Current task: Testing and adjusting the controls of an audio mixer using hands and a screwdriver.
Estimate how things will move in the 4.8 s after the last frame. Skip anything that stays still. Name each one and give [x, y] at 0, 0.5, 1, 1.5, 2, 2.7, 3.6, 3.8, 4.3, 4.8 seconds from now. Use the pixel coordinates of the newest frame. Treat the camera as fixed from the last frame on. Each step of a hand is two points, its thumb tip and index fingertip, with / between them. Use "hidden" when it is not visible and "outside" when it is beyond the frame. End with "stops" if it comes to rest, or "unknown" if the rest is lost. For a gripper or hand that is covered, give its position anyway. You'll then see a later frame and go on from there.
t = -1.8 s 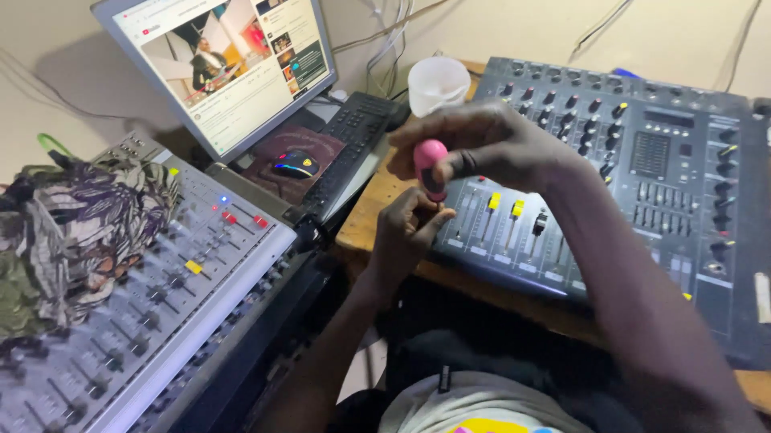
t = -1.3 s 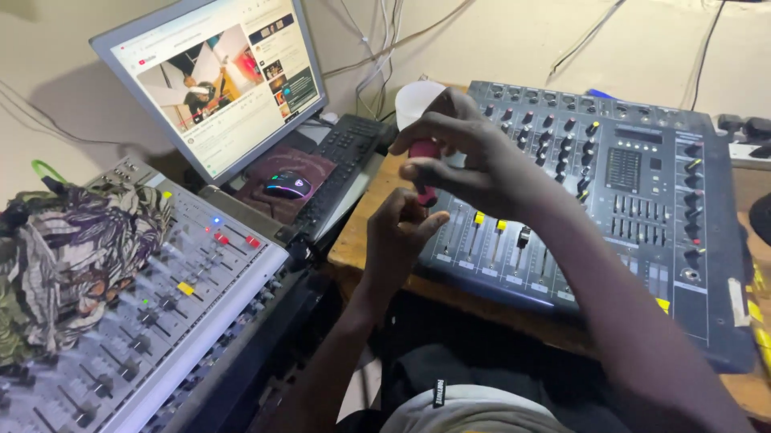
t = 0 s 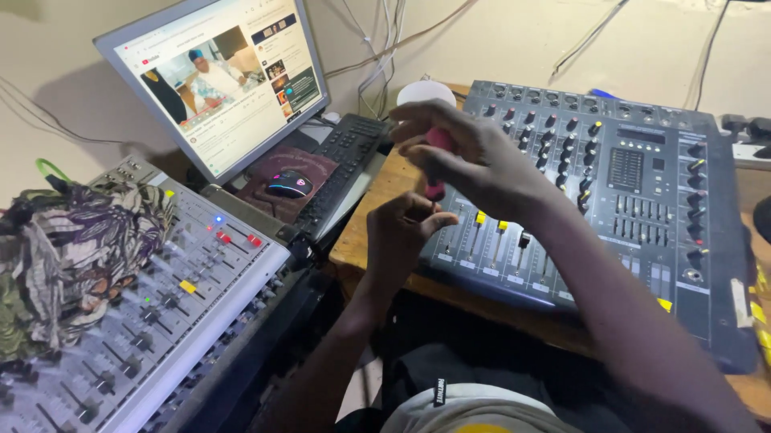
pink and black screwdriver: [435, 183] [441, 165] [468, 169] outside outside outside [465, 100] [464, 98] [466, 83] [465, 83]
left hand: [457, 217]/[437, 216] [468, 231]/[442, 210] [436, 231]/[435, 224] [711, 151]/[709, 150] outside outside [460, 148]/[470, 137] stops
right hand: [409, 152]/[392, 125] [431, 172]/[414, 118] [454, 147]/[457, 101] outside outside outside [452, 81]/[451, 43] [450, 81]/[449, 41] stops

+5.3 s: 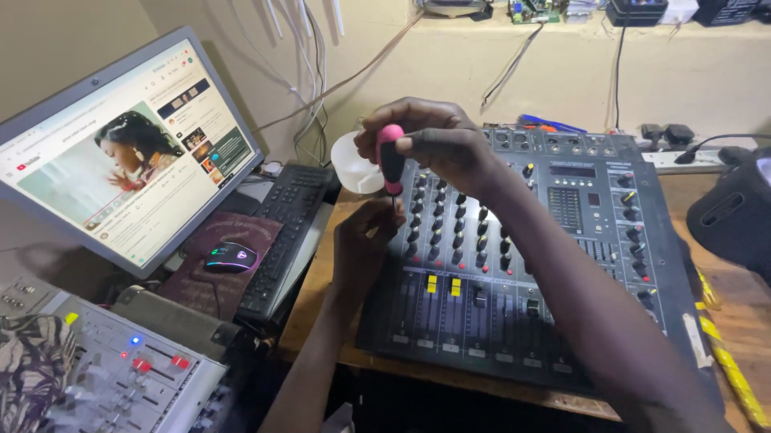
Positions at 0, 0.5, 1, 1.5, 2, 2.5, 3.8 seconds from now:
pink and black screwdriver: [393, 172] [400, 175] [398, 174] [393, 178] [387, 180] [384, 181] [405, 184]
left hand: [402, 216]/[401, 202] [412, 208]/[399, 202] [414, 203]/[406, 202] [411, 202]/[392, 219] [401, 209]/[400, 202] [388, 214]/[400, 207] [412, 214]/[403, 209]
right hand: [396, 142]/[367, 120] [376, 154]/[364, 132] [383, 146]/[371, 129] [365, 152]/[362, 132] [378, 136]/[345, 126] [384, 142]/[356, 133] [389, 154]/[367, 135]

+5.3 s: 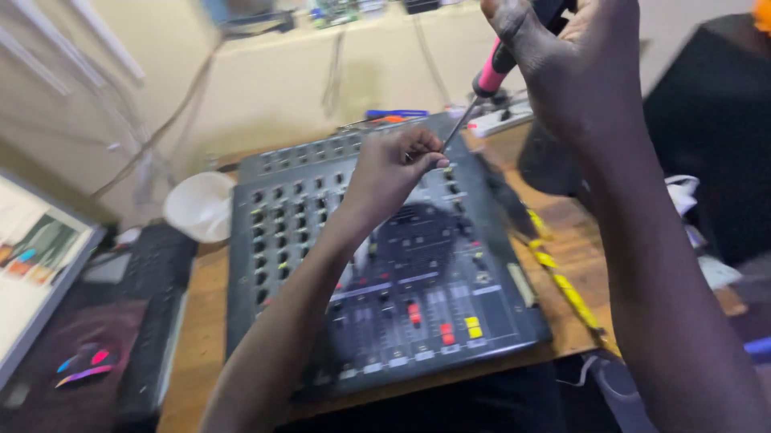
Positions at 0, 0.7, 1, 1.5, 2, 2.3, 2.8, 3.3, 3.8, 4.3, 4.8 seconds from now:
pink and black screwdriver: [494, 72] [754, 70] [688, 64] [416, 81] [250, 115] [187, 141] [179, 156] [169, 155] [172, 158] [165, 156] [171, 151]
left hand: [445, 161]/[439, 156] [572, 127]/[584, 119] [574, 144]/[590, 118] [392, 145]/[402, 147] [261, 169]/[273, 166] [211, 190]/[217, 185] [205, 193]/[213, 188] [201, 190]/[211, 187] [207, 192]/[212, 189] [213, 184]/[211, 184] [215, 182]/[210, 179]
right hand: outside/[509, 4] outside outside [403, 24]/[422, 17] [197, 78]/[211, 58] [136, 133]/[145, 82] [122, 149]/[132, 98] [113, 148]/[110, 104] [112, 148]/[109, 119] [92, 120]/[72, 121] [101, 135]/[74, 92]

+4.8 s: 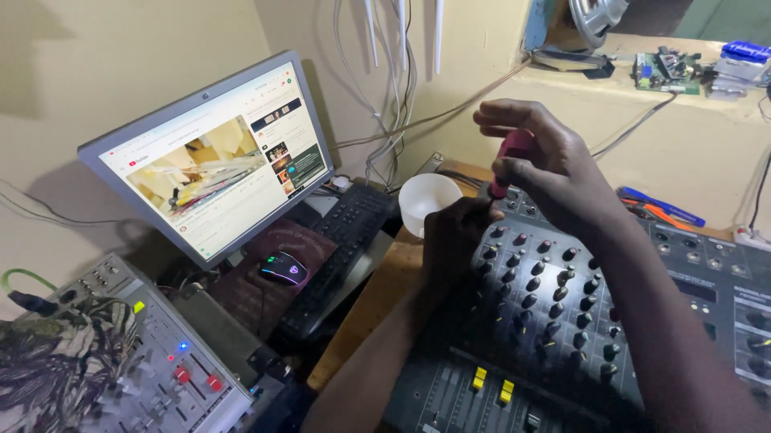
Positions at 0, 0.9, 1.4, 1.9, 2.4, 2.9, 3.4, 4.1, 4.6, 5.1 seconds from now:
pink and black screwdriver: [501, 183] [499, 186] [486, 185] [486, 188] [488, 188] [490, 185] [491, 187] [484, 197] [486, 178] [543, 174]
left hand: [497, 215]/[493, 210] [493, 217]/[503, 203] [503, 214]/[488, 212] [494, 217]/[476, 221] [492, 214]/[478, 217] [491, 216]/[486, 220] [492, 212]/[496, 211] [492, 226]/[487, 224] [483, 211]/[489, 211] [476, 232]/[480, 233]
right hand: [495, 164]/[485, 112] [489, 164]/[485, 114] [472, 161]/[477, 119] [462, 169]/[467, 128] [455, 179]/[465, 134] [450, 178]/[458, 131] [490, 187]/[474, 140] [460, 187]/[462, 152] [458, 178]/[464, 136] [528, 146]/[548, 86]

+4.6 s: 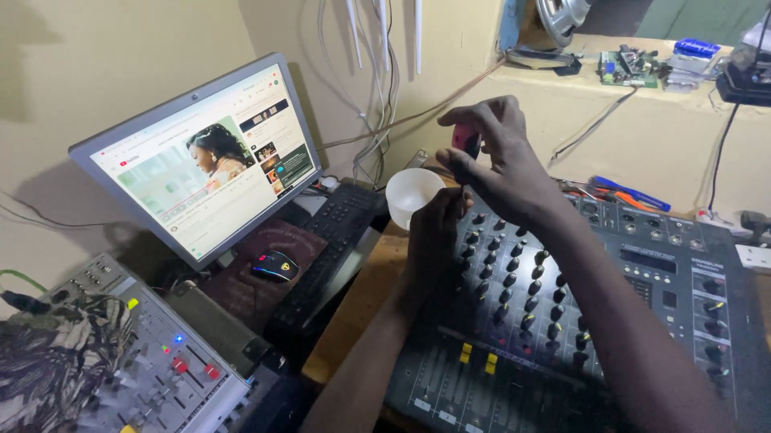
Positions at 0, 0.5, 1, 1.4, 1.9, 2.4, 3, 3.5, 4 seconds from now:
pink and black screwdriver: [465, 162] [513, 152] outside [668, 149] [651, 152] outside outside outside [639, 170]
left hand: [465, 195]/[470, 195] [459, 217]/[463, 218] [459, 215]/[458, 209] [460, 217]/[460, 213] [469, 217]/[453, 220] [669, 243]/[661, 238] outside outside [590, 219]/[591, 211]
right hand: [439, 159]/[443, 122] [499, 126]/[513, 73] [684, 80]/[694, 59] [656, 84]/[680, 62] [633, 94]/[711, 19] outside unknown

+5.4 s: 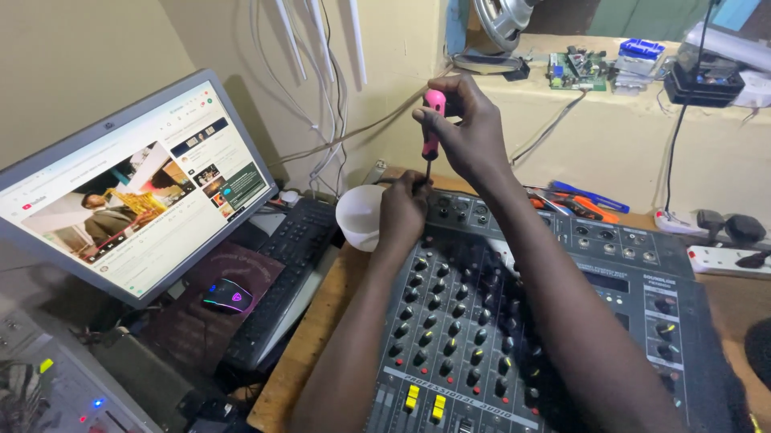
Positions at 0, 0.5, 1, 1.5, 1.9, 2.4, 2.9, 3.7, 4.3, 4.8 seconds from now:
pink and black screwdriver: [431, 142] [424, 144] [422, 144] [423, 143] [427, 145] [428, 147] [439, 148] [438, 140] [456, 133] [696, 230]
left hand: [425, 184]/[431, 183] [424, 180]/[432, 177] [430, 173]/[435, 166] [432, 174]/[435, 173] [440, 177]/[428, 176] [440, 179]/[429, 179] [446, 182]/[430, 181] [433, 199]/[434, 191] [428, 202]/[435, 191] [434, 205]/[437, 195]
right hand: [416, 111]/[432, 93] [427, 107]/[418, 87] [413, 106]/[422, 81] [412, 112]/[416, 86] [400, 114]/[409, 96] [403, 107]/[411, 92] [417, 102]/[425, 97] [443, 108]/[430, 81] [453, 112]/[461, 68] [724, 185]/[746, 136]

